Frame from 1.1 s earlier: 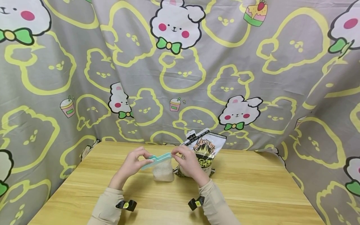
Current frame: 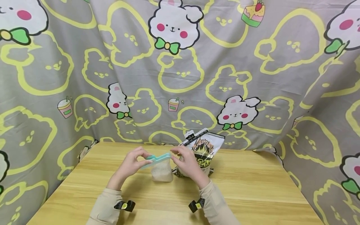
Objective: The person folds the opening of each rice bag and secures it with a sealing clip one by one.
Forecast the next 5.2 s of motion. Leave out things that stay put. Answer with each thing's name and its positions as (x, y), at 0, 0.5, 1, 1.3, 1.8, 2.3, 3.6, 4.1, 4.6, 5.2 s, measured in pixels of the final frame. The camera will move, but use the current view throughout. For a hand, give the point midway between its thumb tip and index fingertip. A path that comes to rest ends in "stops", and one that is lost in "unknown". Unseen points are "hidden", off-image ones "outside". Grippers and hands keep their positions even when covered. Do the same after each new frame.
right hand: (170, 155) (171, 157) (169, 161) (169, 162) (169, 165) (168, 167) (169, 167) (169, 168) (171, 171) (170, 172)

